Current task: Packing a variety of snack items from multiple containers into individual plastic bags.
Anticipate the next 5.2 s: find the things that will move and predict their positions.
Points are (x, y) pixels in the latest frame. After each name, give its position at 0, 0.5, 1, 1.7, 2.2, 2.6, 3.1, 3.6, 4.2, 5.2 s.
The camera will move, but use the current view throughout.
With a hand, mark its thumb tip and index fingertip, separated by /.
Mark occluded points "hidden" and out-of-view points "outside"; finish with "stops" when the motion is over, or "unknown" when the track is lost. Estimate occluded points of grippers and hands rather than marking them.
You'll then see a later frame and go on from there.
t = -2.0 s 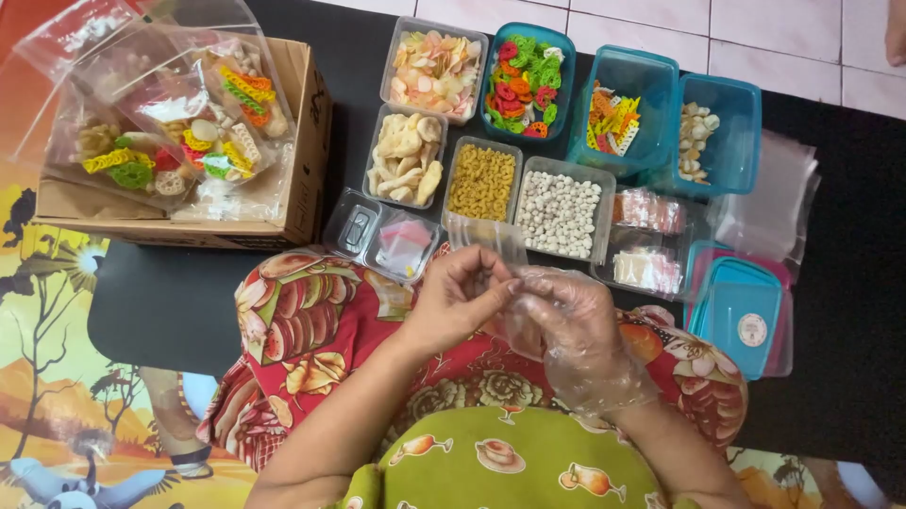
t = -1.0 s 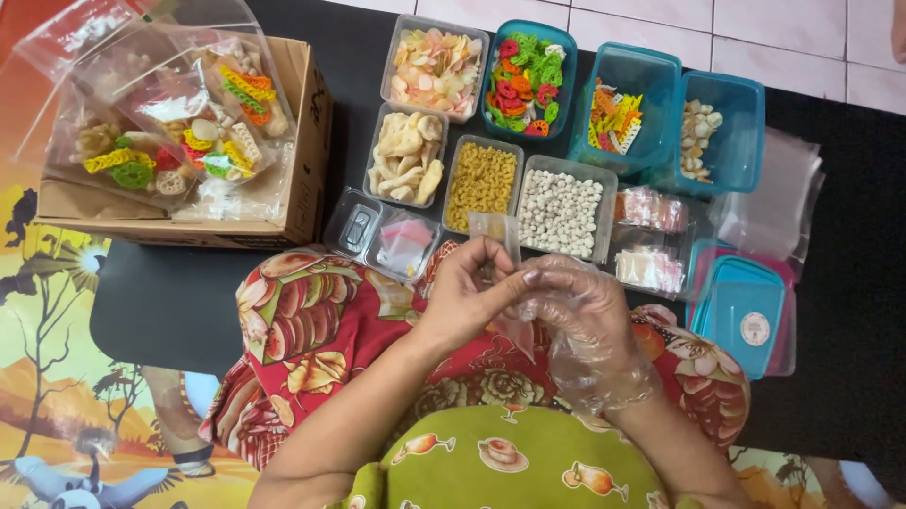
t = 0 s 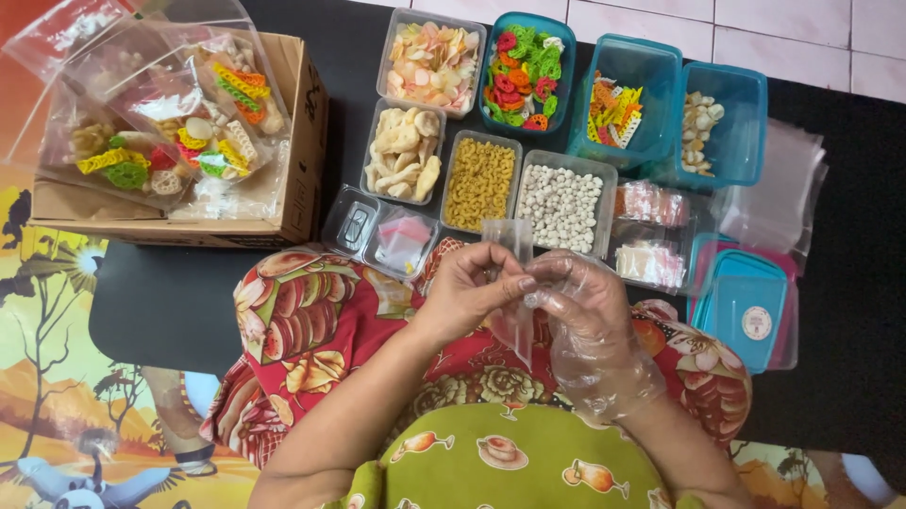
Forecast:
clear plastic zip bag: (511, 283) (508, 278) (500, 258) (491, 246) (498, 256) (505, 224) (495, 211) (488, 215) (493, 218) (533, 230)
left hand: (526, 281)/(515, 273) (525, 279)/(516, 277) (525, 287)/(518, 285) (534, 300)/(515, 311) (523, 271)/(482, 217) (514, 275)/(526, 221) (533, 253)/(523, 193) (547, 284)/(555, 204) (564, 288)/(582, 217) (601, 243)/(493, 201)
right hand: (540, 295)/(532, 275) (533, 296)/(524, 283) (521, 294)/(519, 291) (513, 296)/(513, 279) (532, 281)/(528, 259) (566, 265)/(563, 245) (557, 290)/(537, 268) (571, 260)/(547, 245) (551, 272)/(567, 233) (543, 253)/(521, 232)

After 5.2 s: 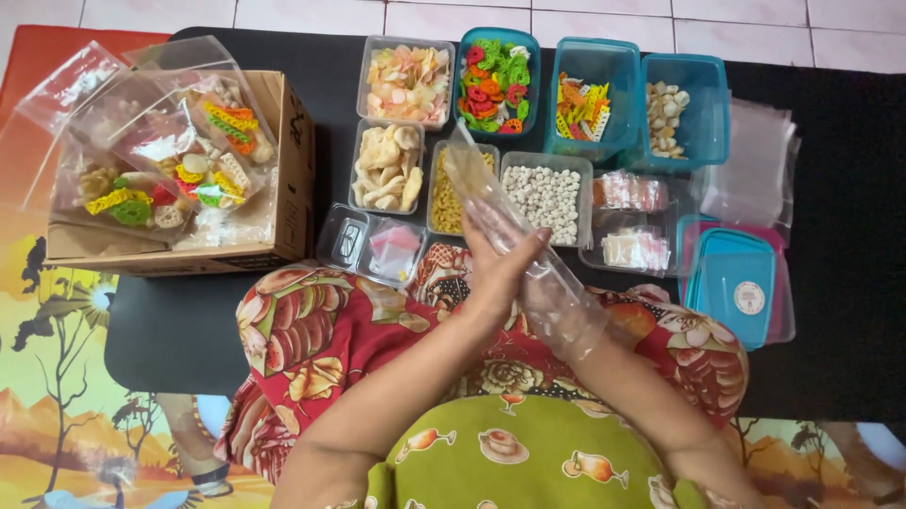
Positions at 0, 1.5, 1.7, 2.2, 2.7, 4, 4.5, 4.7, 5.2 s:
clear plastic zip bag: (507, 226) (522, 271) (527, 277) (524, 283) (519, 286) (523, 285) (502, 283) (499, 277) (488, 264)
left hand: (561, 227)/(466, 204) (501, 213)/(467, 218) (472, 204)/(469, 225) (462, 205)/(458, 219) (456, 202)/(457, 221) (486, 226)/(446, 227) (486, 243)/(453, 235) (479, 235)/(442, 233) (486, 244)/(452, 234)
right hand: (522, 248)/(501, 232) (490, 239)/(481, 222) (484, 265)/(470, 230) (477, 244)/(459, 230) (471, 271)/(452, 252) (486, 244)/(473, 217) (485, 269)/(470, 244) (512, 277)/(482, 249) (486, 288)/(472, 278)

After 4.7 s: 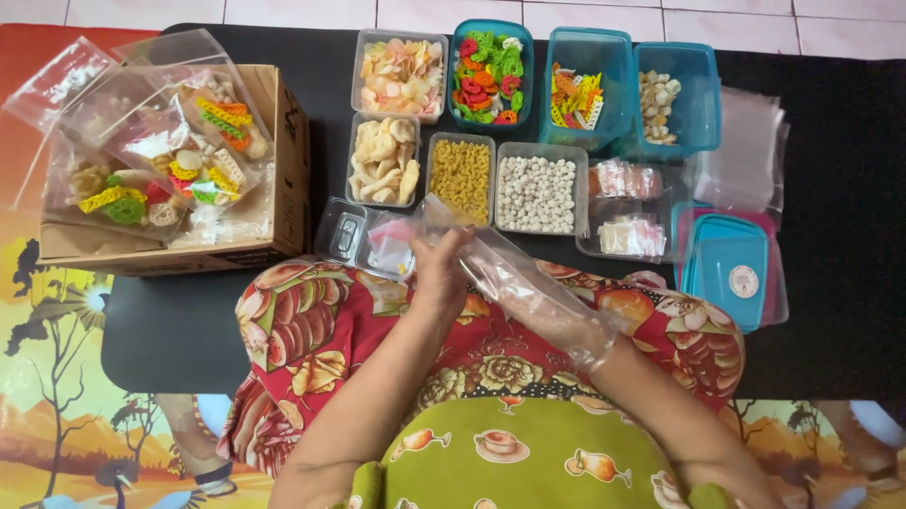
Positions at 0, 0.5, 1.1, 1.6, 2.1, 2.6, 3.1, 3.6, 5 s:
clear plastic zip bag: (495, 269) (484, 256) (429, 222) (408, 212) (443, 152) (465, 151) (466, 151) (478, 147) (477, 152)
left hand: (475, 226)/(438, 225) (482, 235)/(448, 227) (417, 191)/(388, 215) (387, 184)/(398, 181) (409, 129)/(423, 128) (430, 119)/(450, 129) (434, 122)/(452, 131) (443, 121)/(459, 133) (443, 121)/(461, 126)
right hand: (509, 267)/(478, 240) (482, 281)/(469, 271) (456, 271)/(439, 253) (511, 249)/(508, 230) (692, 103)/(691, 89) (661, 123)/(664, 125) (641, 100)/(640, 89) (633, 103)/(640, 87) (650, 121)/(649, 117)

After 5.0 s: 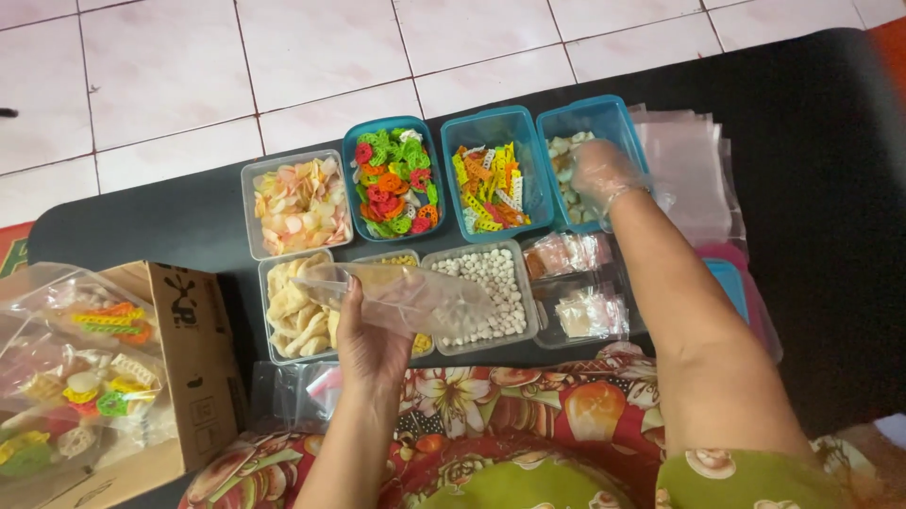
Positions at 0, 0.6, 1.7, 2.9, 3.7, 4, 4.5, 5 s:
clear plastic zip bag: (399, 297) (384, 247) (385, 231) (379, 234) (381, 237) (387, 239) (391, 240) (403, 243)
handful of small pale round snacks: hidden (590, 167) (448, 191) (374, 250) hidden hidden hidden hidden
left hand: (350, 283)/(375, 268) (347, 232)/(372, 230) (343, 218)/(381, 220) (328, 220)/(374, 221) (318, 224)/(358, 224) (327, 227)/(366, 229) (334, 228)/(371, 227) (346, 230)/(379, 230)
right hand: (582, 175)/(580, 167) (584, 154)/(587, 141) (439, 213)/(419, 186) (440, 207)/(405, 185) (576, 175)/(568, 164) (587, 172)/(589, 171) (582, 172)/(587, 170) (598, 155)/(576, 134)

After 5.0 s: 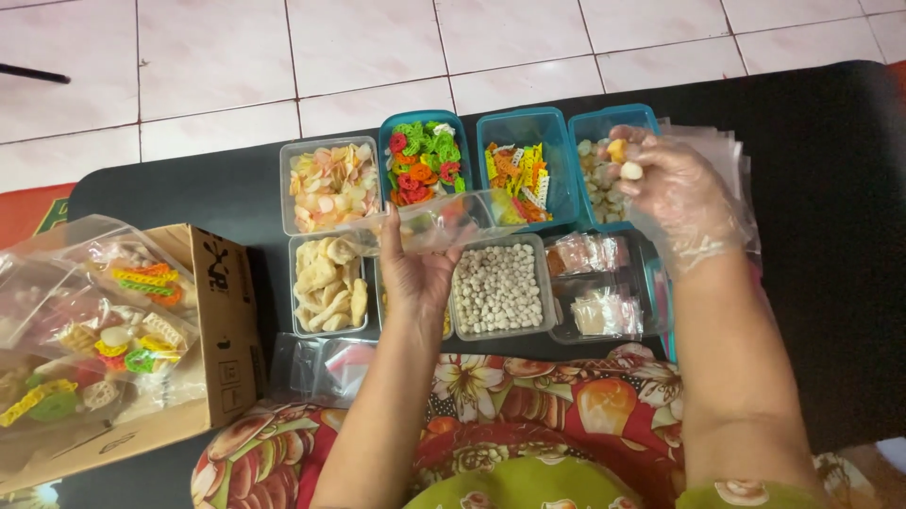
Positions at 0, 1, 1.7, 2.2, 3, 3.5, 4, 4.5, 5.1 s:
clear plastic zip bag: (436, 225) (417, 223) (411, 223) (412, 247) (504, 258) (483, 308) (432, 373) (425, 385) (427, 370)
handful of small white and orange round snacks: (624, 161) (505, 192) hidden hidden hidden hidden hidden hidden hidden
left hand: (387, 205)/(413, 212) (370, 209)/(405, 215) (358, 221)/(385, 213) (368, 233)/(393, 230) (329, 264)/(372, 223) (391, 294)/(338, 282) (456, 373)/(395, 332) (429, 386)/(394, 348) (448, 391)/(369, 337)
right hand: (635, 153)/(615, 133) (504, 168)/(487, 158) (621, 112)/(618, 98) (475, 313)/(484, 256) (596, 296)/(584, 288) (534, 337)/(522, 337) (475, 389)/(464, 386) (464, 407)/(453, 402) (476, 372)/(462, 368)

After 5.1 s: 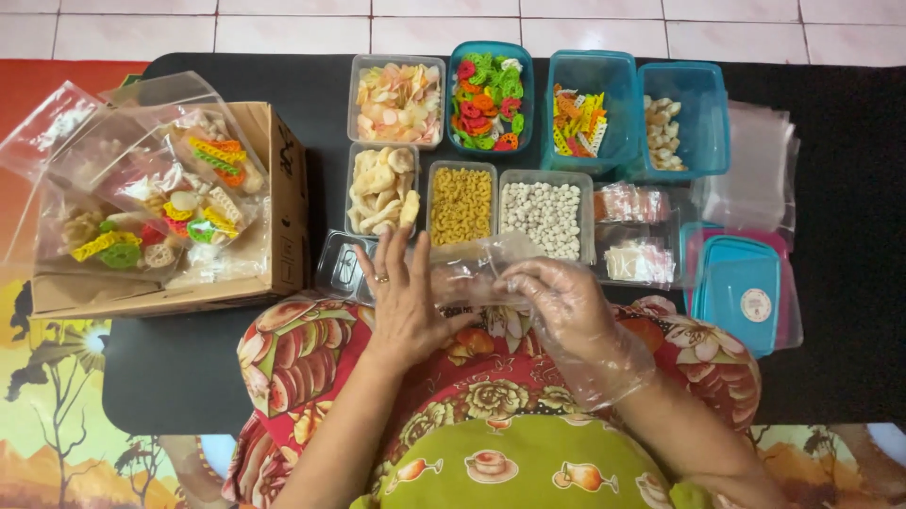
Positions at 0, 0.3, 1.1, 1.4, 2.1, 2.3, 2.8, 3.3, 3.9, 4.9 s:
clear plastic zip bag: (467, 274) (477, 252) (474, 248) (472, 253) (451, 252) (443, 238) (351, 208) (323, 211) (328, 212) (444, 235)
left hand: (477, 307)/(421, 230) (449, 299)/(411, 216) (364, 219)/(408, 210) (379, 214)/(432, 239) (376, 209)/(410, 228) (366, 208)/(405, 225) (237, 220)/(305, 223) (225, 227)/(282, 222) (229, 229)/(296, 228) (343, 231)/(399, 227)
right hand: (516, 278)/(503, 273) (536, 256)/(524, 249) (547, 252)/(531, 245) (539, 252)/(525, 246) (502, 275)/(489, 265) (503, 268)/(503, 232) (446, 187)/(441, 178) (383, 198)/(391, 205) (380, 199)/(384, 201) (510, 212)/(501, 183)

